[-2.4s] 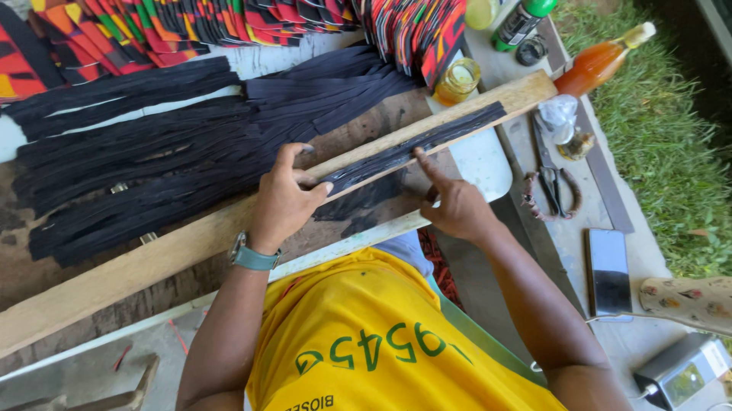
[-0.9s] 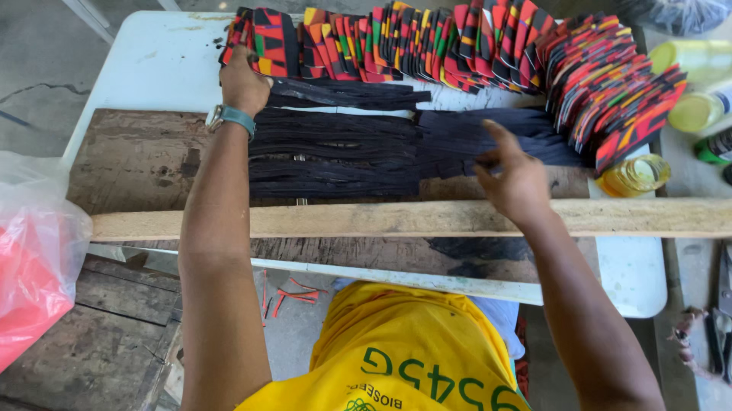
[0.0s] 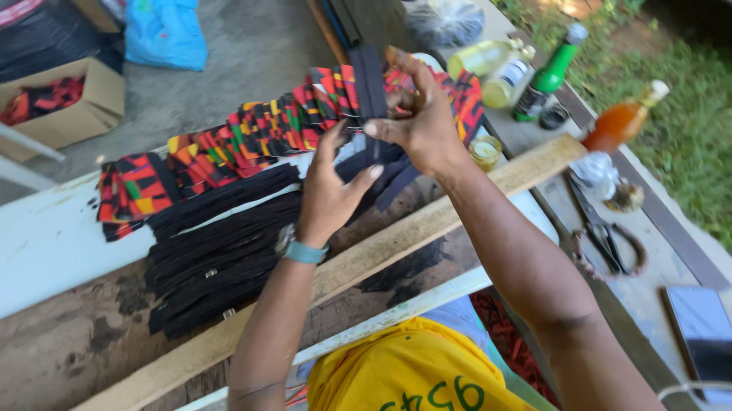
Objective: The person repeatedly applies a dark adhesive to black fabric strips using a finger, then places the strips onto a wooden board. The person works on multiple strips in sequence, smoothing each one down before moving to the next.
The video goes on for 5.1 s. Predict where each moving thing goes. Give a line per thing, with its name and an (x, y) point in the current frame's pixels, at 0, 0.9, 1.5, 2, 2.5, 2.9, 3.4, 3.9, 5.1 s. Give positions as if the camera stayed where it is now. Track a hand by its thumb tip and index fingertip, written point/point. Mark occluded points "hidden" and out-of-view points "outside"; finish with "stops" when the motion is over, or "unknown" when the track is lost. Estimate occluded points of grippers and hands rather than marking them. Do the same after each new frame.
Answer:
black fabric strip: (373, 120) (459, 193) (461, 191) (439, 219) (440, 207) (442, 216) stops
left hand: (374, 165)/(340, 124) (363, 243)/(360, 236) (376, 237)/(375, 230) (370, 257)/(362, 243) (371, 249)/(361, 233) (370, 257)/(361, 239) (373, 256)/(365, 240) (373, 253)/(359, 237) (371, 258)/(359, 238)
right hand: (366, 130)/(388, 55) (530, 165)/(547, 135) (545, 155)/(561, 122) (515, 174)/(488, 142) (513, 176)/(490, 168) (541, 171)/(518, 134) (528, 175)/(565, 144) (535, 183)/(564, 141) (504, 244)/(491, 197)

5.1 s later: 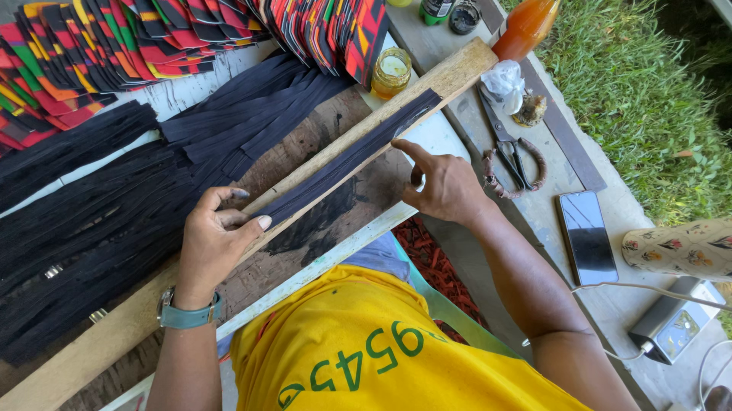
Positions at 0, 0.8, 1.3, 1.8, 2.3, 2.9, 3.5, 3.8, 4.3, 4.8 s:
black fabric strip: (347, 160) (345, 161) (346, 160) (347, 159) (347, 158) (344, 161) (335, 170) (341, 160) stops
left hand: (266, 220)/(247, 196) (261, 226)/(240, 195) (261, 222)/(239, 194) (259, 217)/(233, 194) (260, 219)/(235, 194) (263, 220)/(239, 191) (260, 219)/(236, 191) stops
right hand: (419, 182)/(403, 127) (425, 97)/(384, 77) (446, 138)/(412, 97) (422, 204)/(398, 142) (397, 197)/(388, 131) (378, 217)/(360, 156) (428, 112)/(394, 73) (420, 101)/(385, 80) (380, 242)/(357, 164) (342, 253)/(326, 183)

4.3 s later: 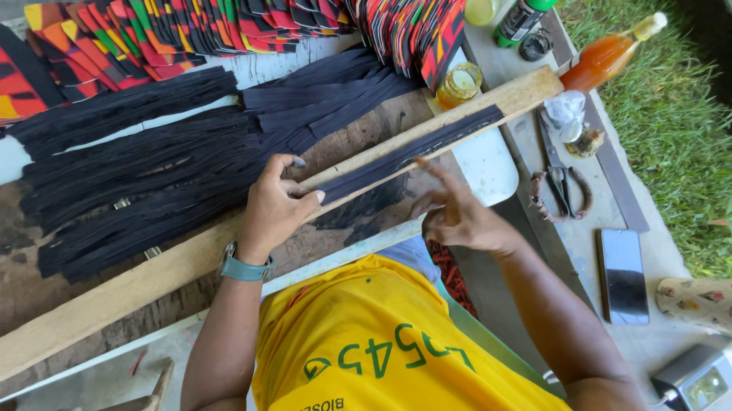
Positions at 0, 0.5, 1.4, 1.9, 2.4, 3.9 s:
left hand: (322, 194)/(300, 162) (321, 195)/(300, 162) (321, 193)/(300, 159) (322, 191)/(303, 159) (320, 190)/(300, 158) (337, 193)/(319, 141)
right hand: (431, 238)/(422, 160) (390, 243)/(387, 173) (371, 239)/(361, 187) (409, 210)/(403, 162) (366, 236)/(348, 193) (506, 110)/(545, 55)

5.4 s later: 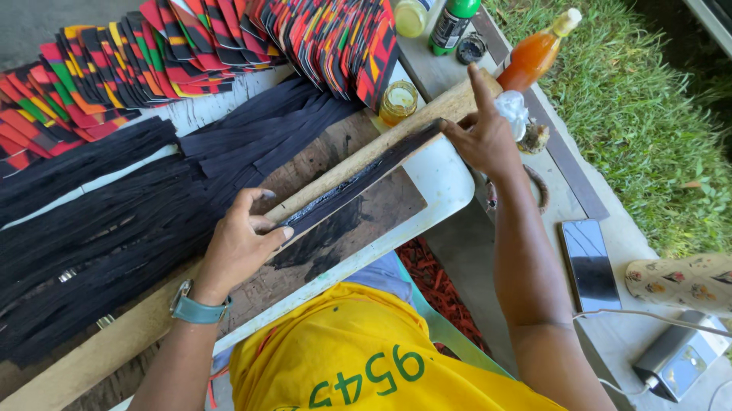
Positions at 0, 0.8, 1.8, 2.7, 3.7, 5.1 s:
left hand: (289, 230)/(266, 192) (292, 229)/(269, 197) (283, 227)/(259, 194) (283, 233)/(263, 198) (280, 236)/(254, 202) (281, 231)/(249, 195)
right hand: (447, 124)/(480, 64) (458, 123)/(503, 72) (460, 193)/(456, 129) (434, 198)/(438, 130) (421, 141)/(423, 119) (364, 261)/(361, 189)

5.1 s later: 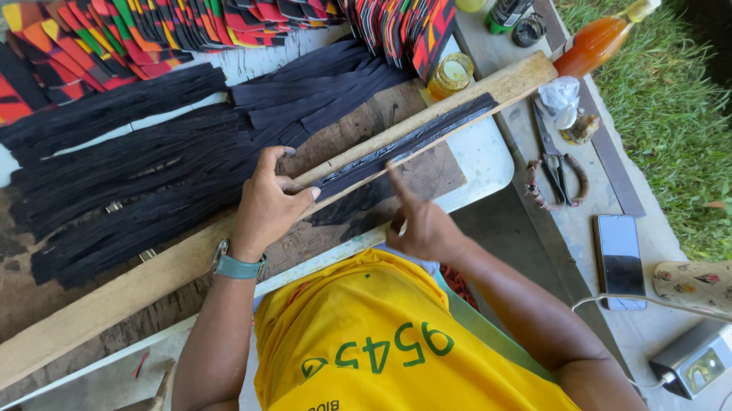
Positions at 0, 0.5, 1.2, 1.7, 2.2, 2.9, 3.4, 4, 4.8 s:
right hand: (395, 231)/(401, 157) (386, 231)/(381, 176) (478, 93)/(442, 77) (470, 125)/(437, 85) (371, 238)/(363, 165) (359, 234)/(344, 184) (390, 198)/(379, 158) (362, 238)/(349, 177) (413, 209)/(403, 148)

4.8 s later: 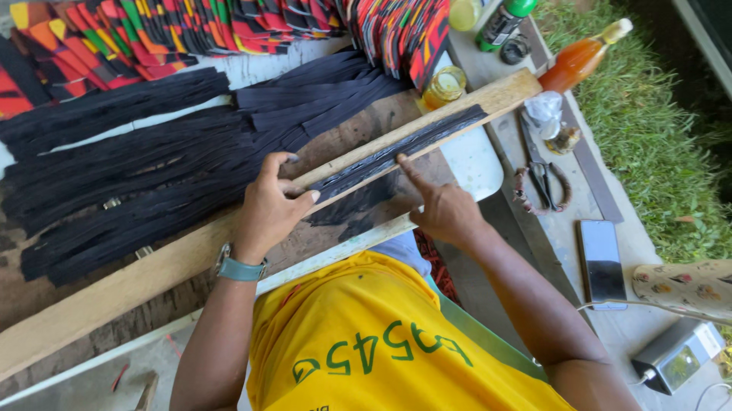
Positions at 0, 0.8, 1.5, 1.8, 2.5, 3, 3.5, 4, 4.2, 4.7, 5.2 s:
black fabric strip: (399, 151) (233, 90) (97, 111) hidden hidden hidden hidden hidden hidden hidden hidden
bunch of black fabric strips: (315, 98) (315, 98) (315, 98) (315, 98) (315, 98) (327, 96) (325, 70) (320, 74) (314, 74) (219, 90) outside
left hand: (316, 194)/(292, 157) (113, 41)/outside outside outside (348, 179)/(314, 123) (332, 121)/(312, 83) (310, 80)/(307, 68) (298, 85)/(297, 82) (286, 84)/(284, 81) (195, 119)/(181, 86) outside
right hand: (416, 217)/(407, 157) (419, 194)/(425, 143) (406, 207)/(405, 161) (406, 208)/(405, 159) (423, 194)/(451, 154) (419, 192)/(443, 158) (417, 189)/(443, 153) (385, 95)/(420, 40) (389, 96)/(426, 43) (402, 127)/(438, 79) (386, 141)/(415, 95)

